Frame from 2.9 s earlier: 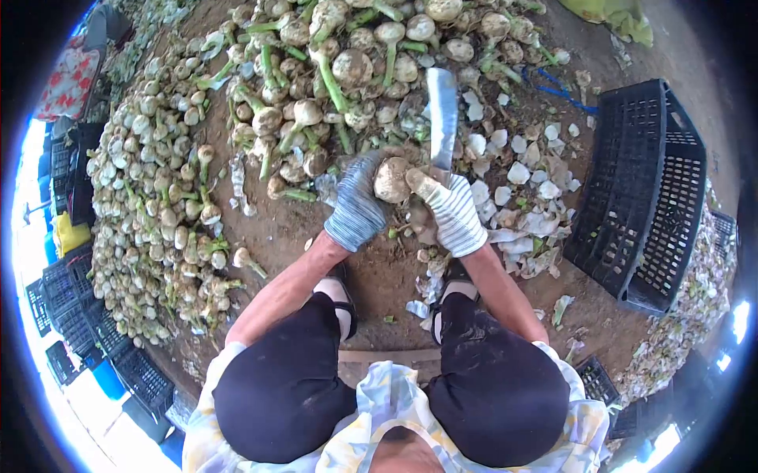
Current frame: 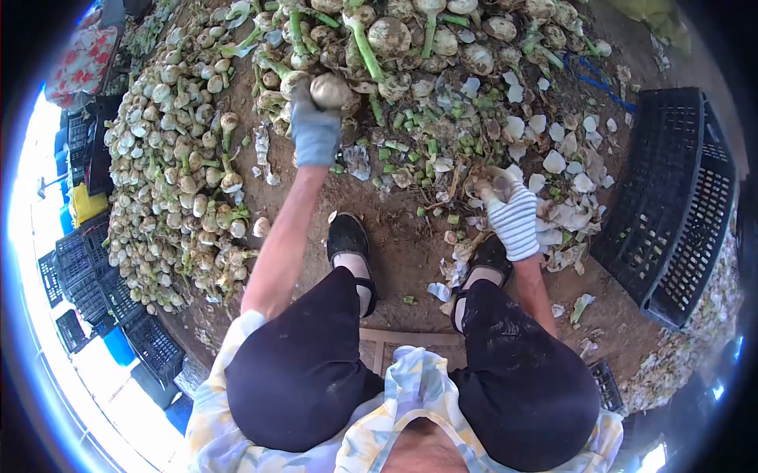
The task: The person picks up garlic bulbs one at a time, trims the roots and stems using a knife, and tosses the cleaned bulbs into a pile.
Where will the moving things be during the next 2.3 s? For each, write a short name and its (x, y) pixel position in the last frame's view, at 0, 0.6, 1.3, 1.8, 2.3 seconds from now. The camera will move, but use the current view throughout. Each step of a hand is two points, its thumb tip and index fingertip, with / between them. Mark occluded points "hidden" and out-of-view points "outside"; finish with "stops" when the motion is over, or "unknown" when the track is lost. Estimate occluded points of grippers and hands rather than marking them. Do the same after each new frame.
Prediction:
broad-bladed knife: (480, 174) (392, 192) (494, 143) (464, 125) hidden
garlic bulb with green stem: (330, 91) (426, 169) (434, 227) (422, 180) (256, 143)
left hand: (316, 83)/(312, 74) (421, 186)/(416, 161) (421, 212)/(425, 183) (422, 152)/(416, 145) (253, 141)/(249, 135)
right hand: (483, 186)/(488, 172) (461, 194)/(465, 186) (514, 175)/(521, 180) (448, 180)/(435, 181) (518, 190)/(524, 181)

